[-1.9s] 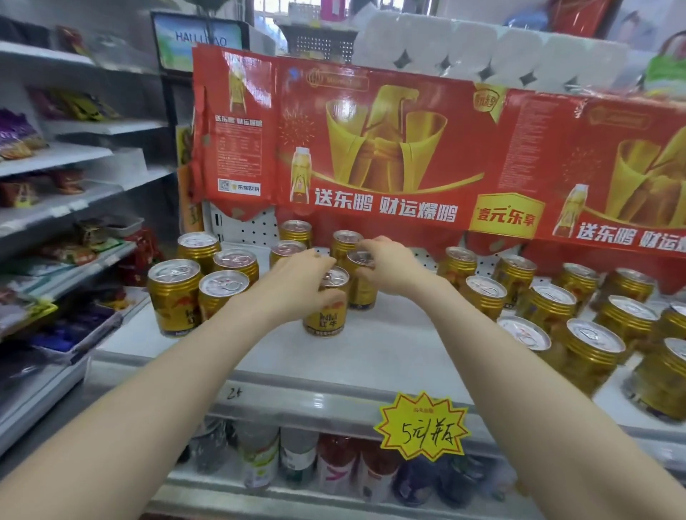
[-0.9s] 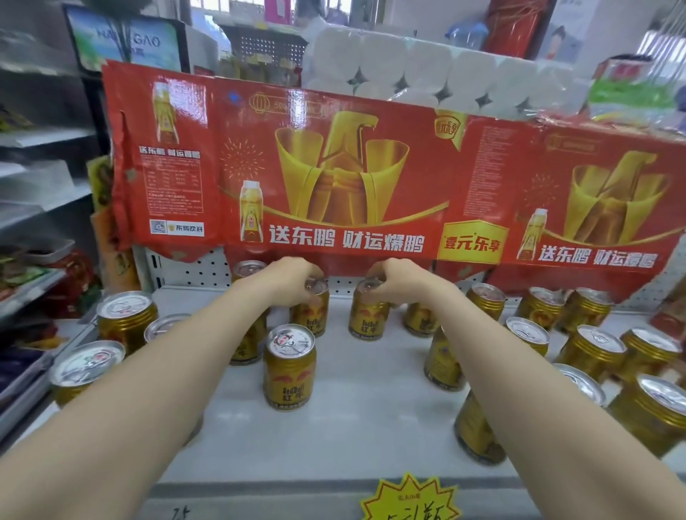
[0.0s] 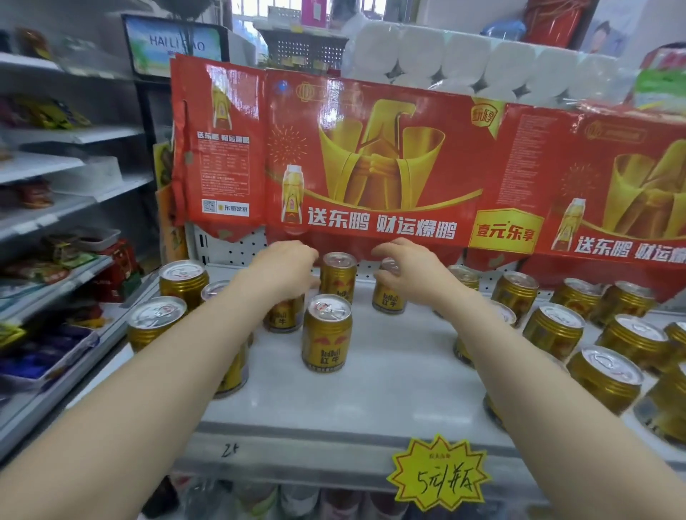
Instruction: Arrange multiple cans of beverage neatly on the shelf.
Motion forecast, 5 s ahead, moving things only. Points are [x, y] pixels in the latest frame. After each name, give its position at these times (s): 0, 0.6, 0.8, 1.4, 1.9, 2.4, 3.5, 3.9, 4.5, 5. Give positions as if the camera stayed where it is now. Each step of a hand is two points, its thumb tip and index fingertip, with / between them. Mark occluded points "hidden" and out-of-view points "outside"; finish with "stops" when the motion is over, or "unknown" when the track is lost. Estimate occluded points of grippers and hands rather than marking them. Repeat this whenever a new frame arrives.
gold Red Bull can: [326, 333] [350, 337] [405, 330] stops
gold Red Bull can: [284, 311] [287, 320] [316, 336] [331, 336] [335, 333] [337, 315] stops
gold Red Bull can: [232, 367] [232, 367] [232, 367] [232, 367] [232, 367] [232, 367] [356, 387] [412, 389] [418, 389] [424, 390]
gold Red Bull can: [156, 327] [156, 327] [156, 327] [156, 327] [156, 327] [156, 327] [178, 349] [307, 376] [336, 376] [339, 380]
left hand: [319, 278]/[312, 261] [315, 301]/[305, 276] [342, 316]/[335, 285] [361, 318]/[347, 285] [357, 316]/[340, 305] [306, 315]/[300, 277] [197, 344]/[173, 312] [334, 379]/[314, 333] [362, 375]/[344, 329] [358, 368]/[336, 350]
right hand: [376, 269]/[373, 249] [336, 323]/[354, 309] [388, 316]/[400, 298] [397, 310]/[401, 284] [402, 311]/[399, 287] [400, 303]/[398, 284] [348, 357]/[367, 316] [403, 368]/[416, 331] [412, 369]/[412, 328] [412, 355]/[421, 348]

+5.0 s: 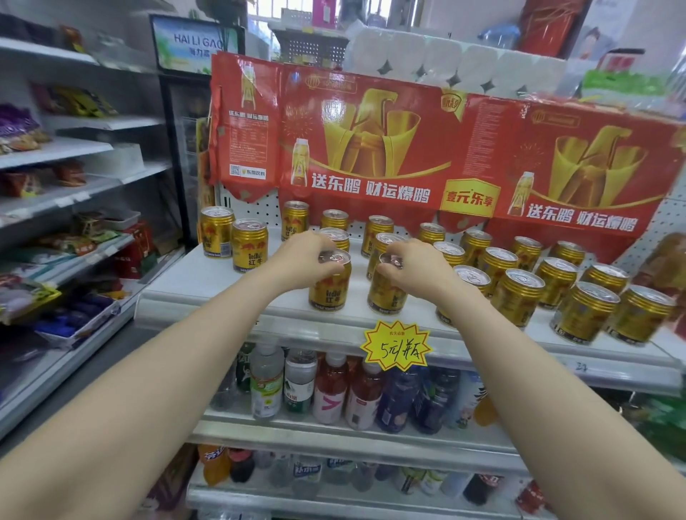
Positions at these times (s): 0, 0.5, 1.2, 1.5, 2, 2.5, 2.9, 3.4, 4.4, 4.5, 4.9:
gold Red Bull can: [334, 241] [334, 241] [334, 241] [334, 241] [334, 241] [334, 241] [334, 241] [324, 251] [326, 240] stops
gold Red Bull can: [250, 244] [250, 244] [250, 244] [250, 244] [244, 245] [256, 269] stops
gold Red Bull can: [218, 231] [218, 231] [218, 231] [218, 231] [221, 233] [228, 238] [225, 242] [276, 240] stops
left hand: [342, 263]/[329, 257] [343, 266]/[337, 247] [337, 264]/[330, 254] [261, 231]/[270, 216] [214, 226]/[213, 196] [225, 228]/[217, 217] [233, 231]/[222, 226] [283, 235]/[280, 222] [289, 204]/[289, 204] [288, 198]/[288, 193] [300, 214]/[293, 210]
right hand: [381, 262]/[390, 262] [382, 261]/[393, 263] [378, 256]/[393, 266] [340, 229]/[349, 216] [235, 231]/[245, 213] [230, 250]/[262, 242] [276, 213]/[294, 215] [312, 235]/[327, 228] [324, 208]/[339, 211] [331, 207]/[341, 206] [329, 217]/[334, 206]

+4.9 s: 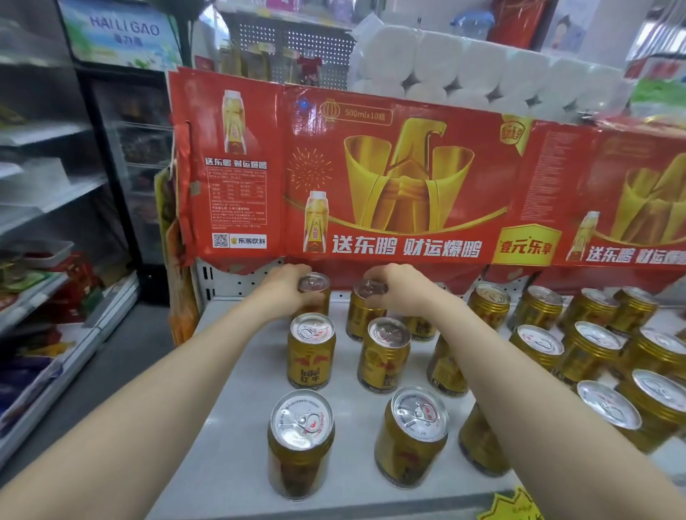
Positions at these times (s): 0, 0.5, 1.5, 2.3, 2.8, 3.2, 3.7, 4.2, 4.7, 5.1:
gold Red Bull can: [485, 439] [485, 439] [485, 439] [485, 439] [491, 432] [496, 423] stops
gold Red Bull can: [412, 434] [412, 434] [412, 434] [397, 435] [406, 427] [397, 422] stops
gold Red Bull can: [300, 442] [300, 442] [300, 442] [299, 433] [288, 426] stops
left hand: [325, 298]/[311, 290] [315, 297]/[301, 282] [316, 341]/[314, 314] [320, 449]/[314, 374] [432, 440]/[407, 368] [502, 442]/[492, 384] [533, 429]/[521, 382] [611, 434]/[600, 389] [666, 423]/[640, 381] outside/[657, 386]
right hand: [366, 300]/[366, 276] [358, 294]/[373, 288] [379, 334]/[388, 309] [380, 428]/[398, 367] [481, 425]/[488, 375] [591, 412]/[591, 370] [616, 422]/[608, 377] [647, 410]/[662, 365] outside outside

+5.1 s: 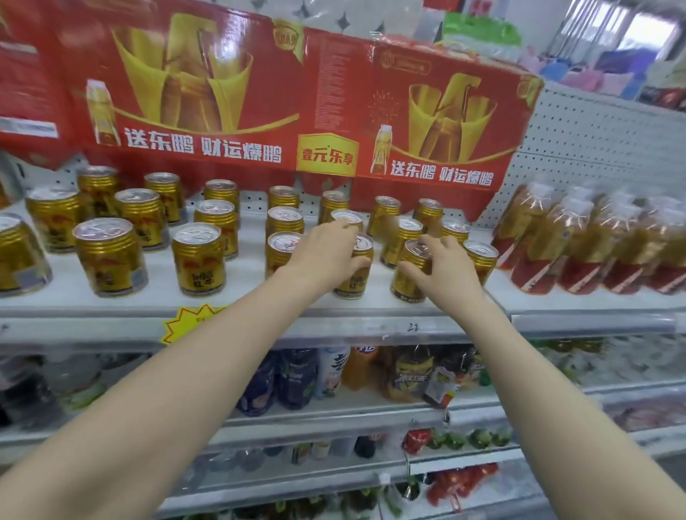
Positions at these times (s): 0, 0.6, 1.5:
left hand: [372, 257]/[353, 239] [319, 250]/[306, 238] [359, 263]/[360, 240]
right hand: [402, 260]/[421, 238] [467, 261]/[469, 246] [407, 253]/[411, 232]

